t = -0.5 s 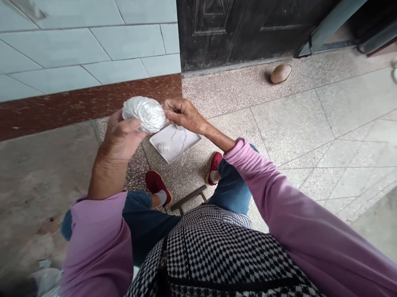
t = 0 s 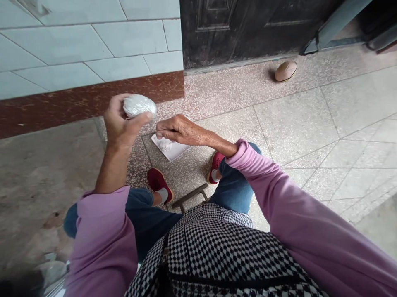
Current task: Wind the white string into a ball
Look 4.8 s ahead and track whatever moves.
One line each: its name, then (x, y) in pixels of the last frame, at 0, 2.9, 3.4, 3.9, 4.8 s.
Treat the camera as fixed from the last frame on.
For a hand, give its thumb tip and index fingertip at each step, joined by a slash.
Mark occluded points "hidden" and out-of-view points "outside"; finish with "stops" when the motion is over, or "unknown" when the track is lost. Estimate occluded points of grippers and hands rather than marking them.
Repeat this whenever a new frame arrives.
large ball of white string: (140, 107) (91, 85) hidden hidden (139, 104)
left hand: (153, 113)/(132, 99) (69, 81)/(86, 71) unknown
right hand: (147, 137)/(166, 137) (122, 93)/(124, 89) (230, 95)/(239, 104) unknown

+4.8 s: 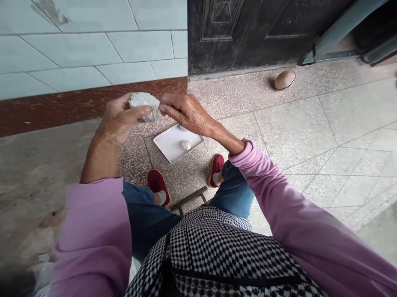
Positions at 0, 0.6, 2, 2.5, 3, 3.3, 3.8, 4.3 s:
large ball of white string: (145, 106) (143, 101) hidden hidden (76, 84) (138, 97) (143, 104) (160, 114)
left hand: (158, 110)/(146, 101) (141, 107)/(141, 95) unknown
right hand: (146, 108)/(167, 116) (137, 100)/(169, 112) (183, 92)/(193, 100) (258, 63)/(259, 82) unknown

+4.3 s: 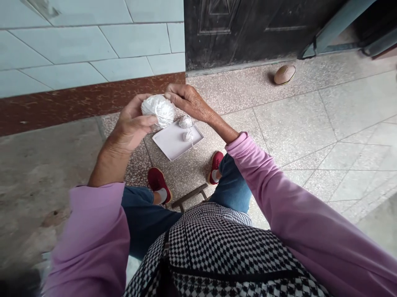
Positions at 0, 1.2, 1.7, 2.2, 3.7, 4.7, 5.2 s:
large ball of white string: (158, 111) hidden hidden (43, 87) (48, 84) (157, 112) (157, 110)
right hand: (152, 98)/(172, 103) (265, 43)/(269, 69) (265, 62)/(272, 80) (231, 82)/(230, 82) (230, 102)/(235, 100) (150, 97)/(170, 109) (145, 97)/(172, 102)

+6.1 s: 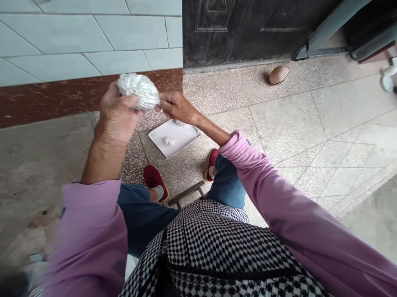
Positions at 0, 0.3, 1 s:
left hand: (142, 98)/(129, 85) (158, 109)/(140, 90) (136, 103)/(127, 89)
right hand: (141, 102)/(160, 111) (137, 108)/(159, 118) (132, 93)/(158, 109)

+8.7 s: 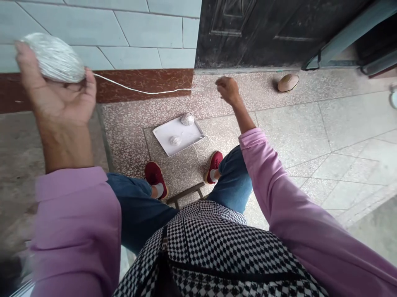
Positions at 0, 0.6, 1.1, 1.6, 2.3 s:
large ball of white string: (54, 58) (132, 71) (165, 102) (153, 85) (161, 100)
left hand: (33, 26)/(59, 50) (136, 71)/(124, 70) (168, 103)/(163, 95) (156, 85)/(141, 77) (158, 95)/(159, 90)
right hand: (218, 88)/(212, 86) (136, 107)/(155, 113) (165, 64)/(180, 92) (151, 101)/(169, 109) (155, 66)/(181, 93)

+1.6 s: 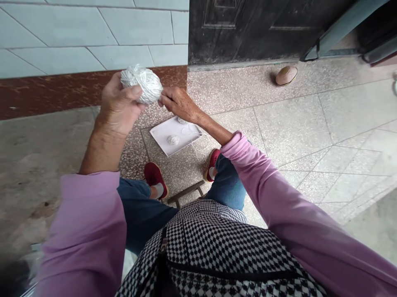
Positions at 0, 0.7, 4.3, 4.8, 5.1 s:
large ball of white string: (142, 85) (152, 100) hidden (112, 65) (107, 70)
left hand: (144, 85)/(130, 76) (147, 95)/(149, 90) unknown
right hand: (143, 101)/(162, 108) (143, 65)/(173, 91) (236, 88)/(236, 88) (144, 103)/(143, 99) (133, 130)/(151, 129)

